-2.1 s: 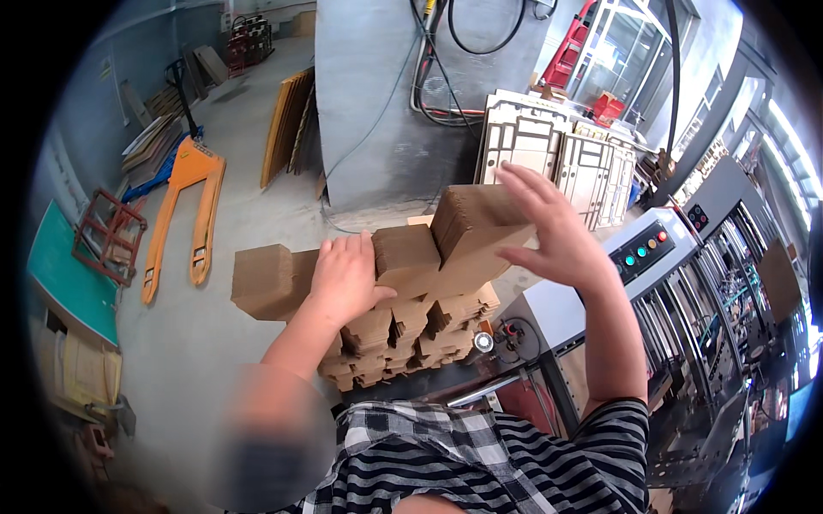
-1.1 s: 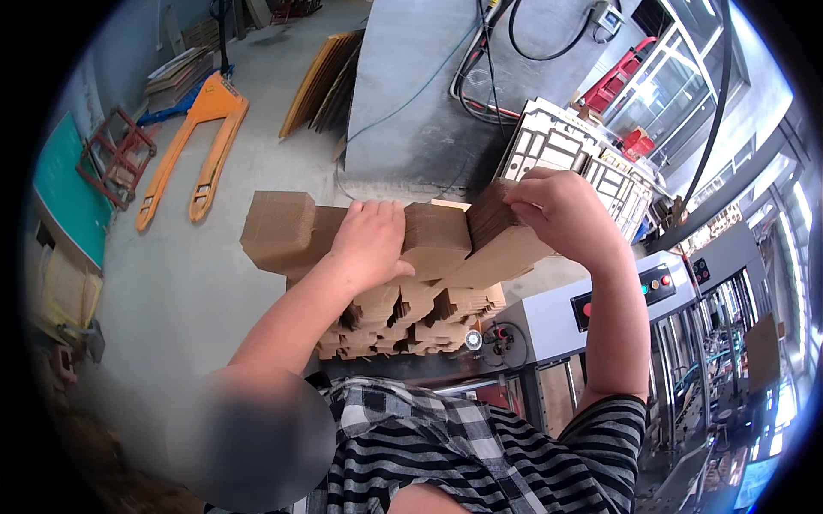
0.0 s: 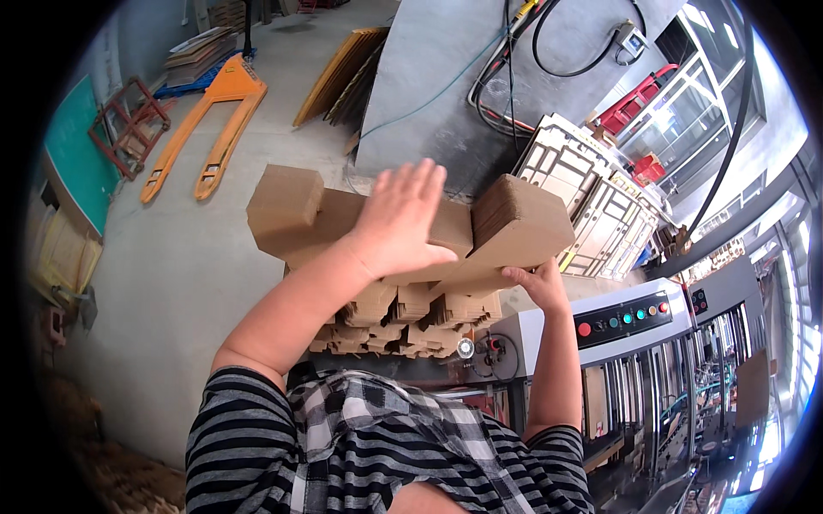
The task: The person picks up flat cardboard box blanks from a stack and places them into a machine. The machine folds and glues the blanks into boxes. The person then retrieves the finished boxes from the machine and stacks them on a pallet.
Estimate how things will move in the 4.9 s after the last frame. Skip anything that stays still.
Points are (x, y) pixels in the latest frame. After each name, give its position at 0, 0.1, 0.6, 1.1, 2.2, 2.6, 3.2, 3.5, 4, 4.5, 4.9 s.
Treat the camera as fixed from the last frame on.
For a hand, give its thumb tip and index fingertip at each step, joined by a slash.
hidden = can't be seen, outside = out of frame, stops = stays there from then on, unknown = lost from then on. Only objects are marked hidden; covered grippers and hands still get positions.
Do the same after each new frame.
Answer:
bundle of brown cardboard blanks: (411, 238) (401, 237) (405, 232) (408, 231) (438, 231) (439, 230) (488, 270) (645, 355) outside outside outside
left hand: (448, 244)/(435, 161) (478, 263)/(473, 183) (476, 259)/(469, 204) (468, 262)/(469, 199) (410, 264)/(408, 200) (415, 262)/(412, 209) (424, 414)/(456, 410) (424, 424)/(451, 414) outside outside (504, 509)/(521, 506)
right hand: (503, 271)/(509, 253) (504, 274)/(511, 255) (501, 274)/(508, 249) (505, 273)/(511, 259) (557, 264)/(598, 223) (439, 258)/(438, 190) (524, 296)/(553, 242) (603, 404)/(637, 394) outside unknown

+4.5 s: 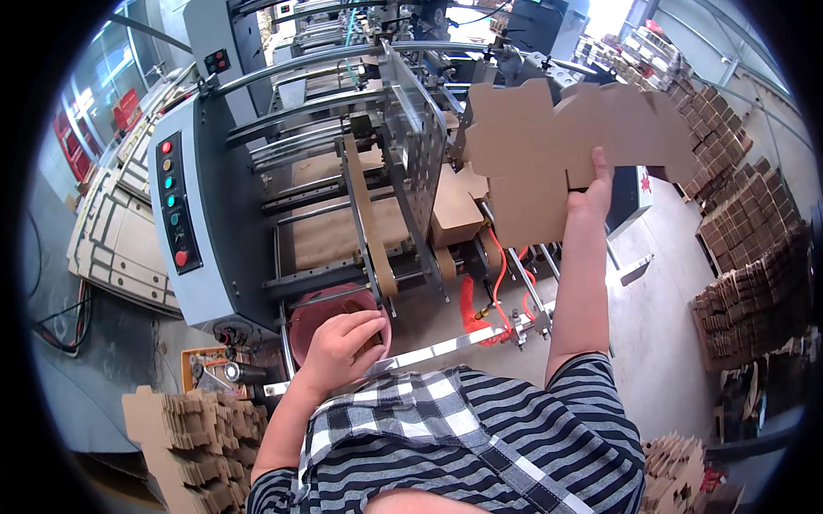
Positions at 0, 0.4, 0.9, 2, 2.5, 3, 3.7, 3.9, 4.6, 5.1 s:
bundle of brown cardboard blanks: (566, 144) (534, 148) (510, 161) (481, 169) stops
left hand: (379, 349)/(382, 322) (358, 358)/(355, 335) (381, 349)/(378, 324) unknown
right hand: (599, 145)/(599, 145) (553, 145)/(552, 148) (520, 163)/(521, 167) (476, 167)/(475, 172) (490, 175)/(491, 193) (518, 165)/(519, 192) (545, 183)/(544, 216) (536, 161)/(534, 185) (458, 244)/(464, 247) (466, 235)/(470, 235)

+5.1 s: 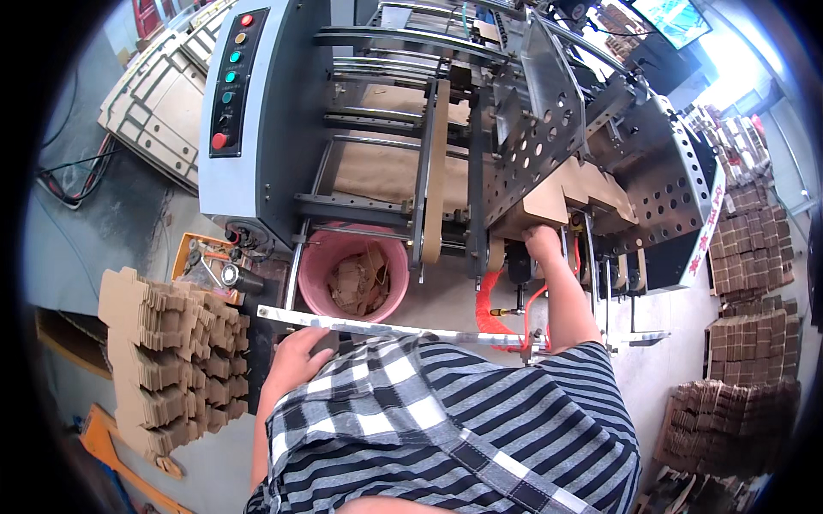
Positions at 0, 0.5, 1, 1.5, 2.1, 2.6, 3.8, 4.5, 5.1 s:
left hand: (330, 354)/(327, 331) (324, 345)/(323, 323) (347, 326)/(350, 303) (361, 328)/(362, 307) (369, 328)/(367, 306) (367, 332)/(368, 310) (358, 329)/(362, 304) (271, 355)/(260, 329) (141, 460)/(136, 466)
right hand: (524, 233)/(526, 234) (518, 236)/(521, 238) (536, 240)/(539, 242) (598, 238)/(597, 236) (582, 227)/(577, 227) (562, 219)/(562, 217) (516, 251)/(517, 247) (463, 279)/(470, 272) (167, 227)/(178, 221)

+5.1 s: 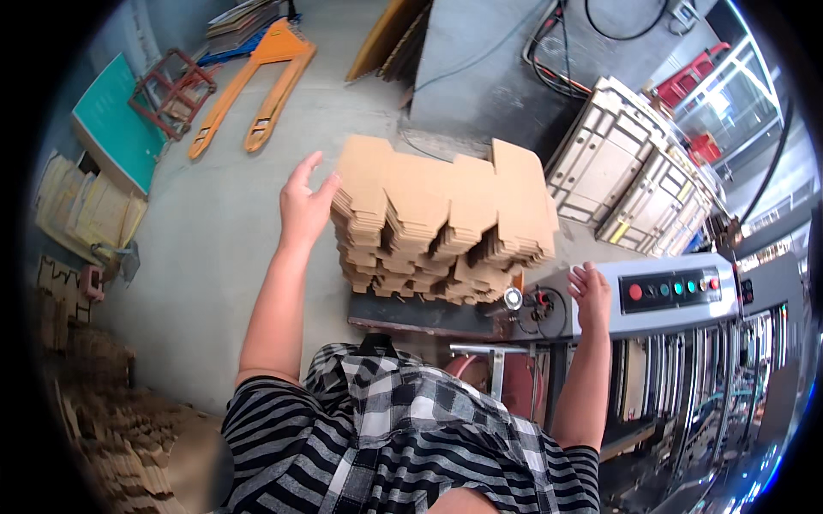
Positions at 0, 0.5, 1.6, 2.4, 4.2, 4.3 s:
bundle of brown cardboard blanks: (444, 199) (441, 199) (461, 185) (454, 184) (457, 191) (456, 191)
left hand: (335, 174)/(319, 155) (357, 165)/(359, 167) (345, 151)/(336, 123) (353, 194)/(335, 126) (358, 204)/(340, 125) (359, 204)/(340, 125)
right hand: (590, 264)/(583, 264) (545, 207)/(534, 214) (574, 231)/(569, 213) (551, 238)/(552, 208) (549, 247)/(552, 218) (549, 247)/(552, 218)

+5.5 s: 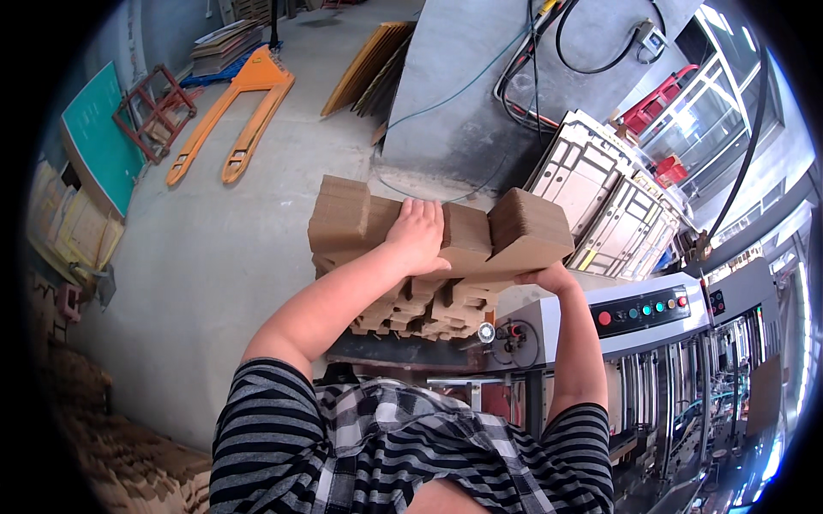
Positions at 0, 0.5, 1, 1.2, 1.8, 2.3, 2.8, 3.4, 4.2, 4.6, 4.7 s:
bundle of brown cardboard blanks: (444, 238) (442, 236) (442, 234) (429, 227) (588, 256) outside outside outside outside outside outside
left hand: (444, 264)/(434, 201) (433, 262)/(427, 216) (436, 264)/(431, 219) (431, 262)/(425, 218) (563, 376)/(650, 357) outside outside (502, 504)/(538, 506) (498, 498)/(524, 498) (499, 489)/(522, 494) (499, 488)/(522, 493)
right hand: (516, 281)/(519, 257) (520, 283)/(521, 255) (469, 250)/(479, 186) (448, 255)/(463, 221) (581, 302)/(624, 274) outside outside outside outside outside outside

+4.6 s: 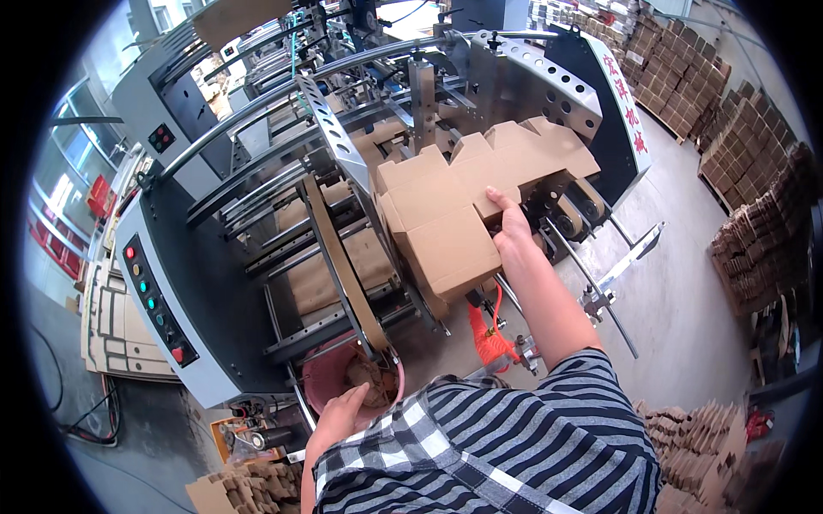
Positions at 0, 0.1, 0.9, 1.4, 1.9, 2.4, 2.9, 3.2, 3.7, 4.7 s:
bundle of brown cardboard blanks: (478, 193) (475, 189) (466, 180) (464, 178) (465, 179) (454, 179) (449, 176) (444, 176) (445, 187) (445, 192)
left hand: (368, 421)/(366, 386) (366, 421)/(366, 386) (371, 419)/(373, 383) (372, 418)/(376, 384) (368, 418)/(374, 386) (366, 418)/(374, 385) (369, 417)/(376, 385) (370, 413)/(377, 385) (367, 419)/(370, 389) (460, 287)/(448, 265)
right hand: (487, 188)/(486, 193) (483, 188)/(482, 192) (477, 177)/(475, 182) (467, 177)/(467, 181) (473, 176)/(471, 180) (466, 174)/(462, 180) (443, 171)/(441, 176) (447, 176)/(441, 181) (525, 162)/(531, 186) (520, 150)/(533, 178)

